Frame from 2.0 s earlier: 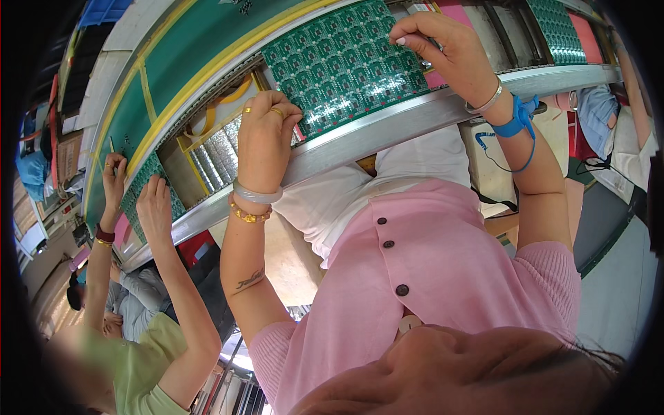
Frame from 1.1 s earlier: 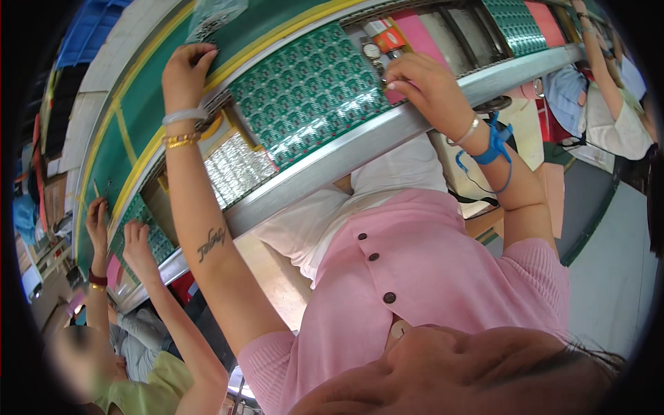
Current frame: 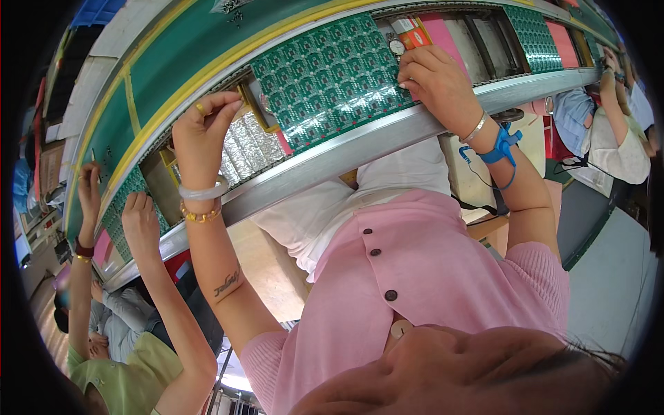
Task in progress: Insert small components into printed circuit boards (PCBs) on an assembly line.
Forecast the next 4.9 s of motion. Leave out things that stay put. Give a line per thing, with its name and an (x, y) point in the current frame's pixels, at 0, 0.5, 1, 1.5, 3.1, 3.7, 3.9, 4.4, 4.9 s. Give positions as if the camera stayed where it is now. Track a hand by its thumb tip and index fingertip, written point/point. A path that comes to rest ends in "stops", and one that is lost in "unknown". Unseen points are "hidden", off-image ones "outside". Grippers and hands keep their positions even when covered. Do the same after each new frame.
left hand: (236, 104)/(236, 97) (269, 133)/(264, 128) (294, 125)/(294, 119) (297, 124)/(298, 119) (220, 43)/(220, 38) (253, 102)/(256, 93) (265, 123)/(268, 112) (308, 118)/(309, 112) (309, 119)/(308, 113)
right hand: (406, 85)/(407, 80) (249, 27)/(242, 22) (254, 25)/(254, 23) (336, 41)/(335, 33) (385, 93)/(385, 86) (277, 21)/(281, 21) (241, 11)/(248, 11) (287, 21)/(287, 19) (330, 22)/(330, 16)

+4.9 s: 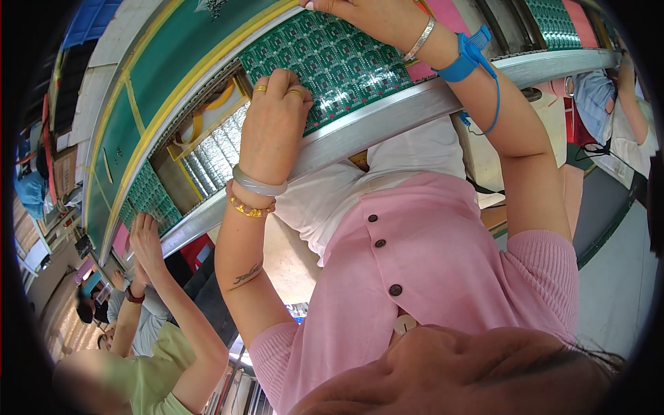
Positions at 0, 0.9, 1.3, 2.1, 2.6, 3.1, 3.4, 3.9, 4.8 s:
left hand: (306, 105)/(304, 99) (214, 24)/(209, 23) (227, 51)/(231, 44) (250, 71)/(253, 62) (249, 75)/(251, 68) (250, 69)/(251, 64) (257, 65)/(255, 61) (265, 72)/(262, 69) (329, 94)/(326, 85)
right hand: (315, 5)/outside (384, 75)/(385, 70) (369, 74)/(370, 68) (373, 69)/(373, 64) (372, 75)/(374, 70) (348, 55)/(342, 43) (244, 10)/(240, 4) (236, 13)/(239, 8) (349, 42)/(347, 40)

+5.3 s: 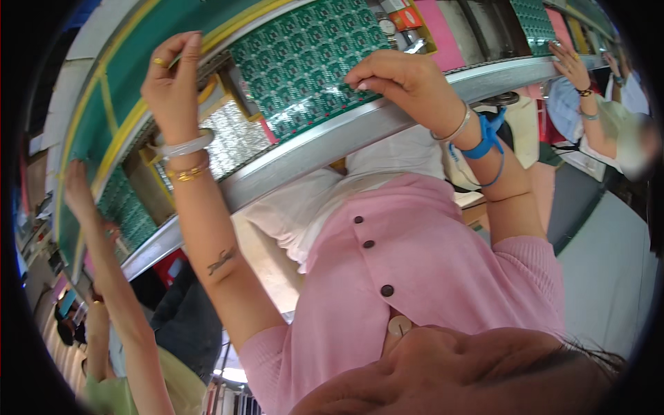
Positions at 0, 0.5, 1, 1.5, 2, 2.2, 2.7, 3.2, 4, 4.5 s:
green circuit board panel: (313, 66) (313, 66) (313, 66) (313, 66) (313, 66) (313, 66) (313, 66) (313, 66) (334, 56) (398, 43)
left hand: (197, 37)/(197, 33) (189, 31)/(191, 32) (188, 30)/(190, 33) (331, 79)/(330, 71) (332, 81)/(330, 73) (328, 82)/(325, 76) (320, 80)/(316, 80) (316, 87)/(313, 81) (234, 130)/(226, 118) (198, 171)/(198, 171)
right hand: (367, 82)/(358, 79) (364, 92)/(355, 86) (369, 92)/(361, 86) (372, 86)/(368, 77) (362, 76)/(360, 70) (360, 79)/(358, 73) (381, 109)/(382, 101) (377, 134)/(380, 128) (310, 191)/(291, 170) (307, 154)/(296, 116)

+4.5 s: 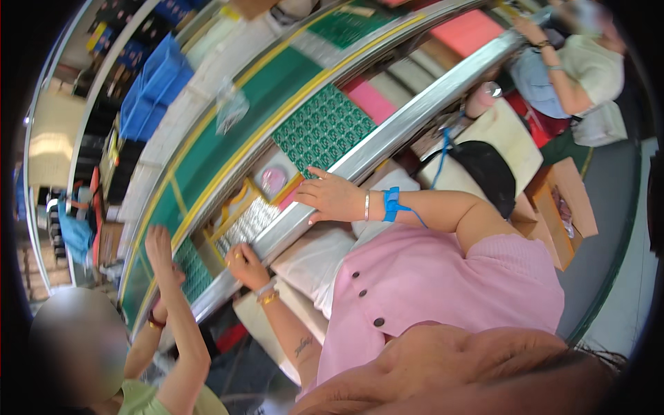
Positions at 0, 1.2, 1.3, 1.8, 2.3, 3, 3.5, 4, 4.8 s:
green circuit board panel: (324, 131) (481, 2) (481, 2) (481, 2) (481, 2) (481, 2) (481, 2) hidden hidden
green circuit board panel: (191, 272) (191, 272) (191, 272) (210, 249) (281, 175) (290, 174) stops
left hand: (244, 245)/(245, 245) (215, 293)/(204, 294) (210, 292)/(195, 292) (220, 279)/(208, 275) (293, 227)/(275, 206) (240, 134)/(236, 132) (231, 132)/(229, 132) (274, 167)/(271, 166) (303, 162)/(301, 159)
right hand: (313, 223)/(299, 198) (423, 70)/(422, 65) (426, 69)/(425, 65) (416, 78)/(416, 75) (406, 88)/(404, 83) (251, 124)/(249, 122) (249, 120)/(248, 118) (300, 121)/(297, 121) (299, 114)/(296, 112)

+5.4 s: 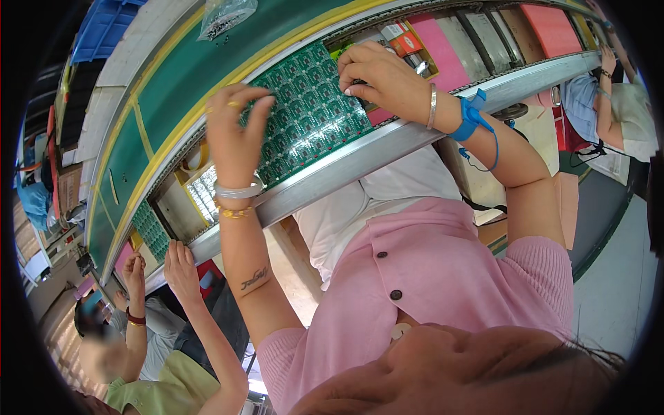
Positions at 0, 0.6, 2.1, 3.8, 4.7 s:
green circuit board panel: (305, 112) (289, 117) (585, 22) stops
green circuit board panel: (151, 230) (151, 230) (219, 166) (296, 113) (296, 113)
left hand: (271, 101)/(264, 95) (172, 127)/(181, 119) (189, 173)/(180, 173) (232, 95)/(234, 88) (228, 108)/(230, 99)
right hand: (352, 93)/(350, 87) (300, 214)/(273, 203) (348, 53)/(332, 41) (352, 80)/(348, 76) (315, 60)/(315, 49)

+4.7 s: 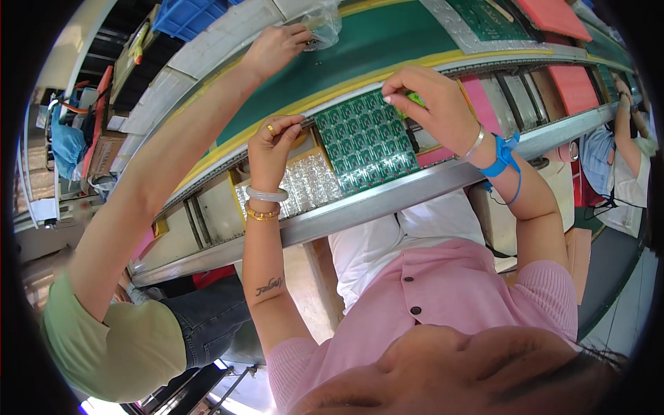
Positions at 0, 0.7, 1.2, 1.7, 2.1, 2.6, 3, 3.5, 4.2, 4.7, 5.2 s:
clear plastic bag of small components: (321, 26) (317, 28) (322, 31) (317, 32) (317, 32) (316, 33) (316, 32) (318, 31) (319, 26) (300, 42) (286, 34)
left hand: (307, 121)/(310, 114) (322, 84)/(318, 81) (329, 85)/(331, 79) (317, 73)/(315, 69) (313, 68)/(311, 67) (293, 48)/(290, 46) (293, 64)/(284, 62) (294, 53)/(293, 46) (301, 72)/(303, 69) (267, 71)/(269, 70) (243, 42)/(234, 33)
right hand: (401, 99)/(402, 90) (316, 39)/(314, 36) (329, 49)/(332, 45) (320, 50)/(321, 49) (319, 50)/(320, 48) (319, 49)/(318, 50) (319, 48)/(318, 47) (317, 45)/(316, 46) (311, 38)/(309, 38) (298, 53)/(297, 49) (290, 1)/outside

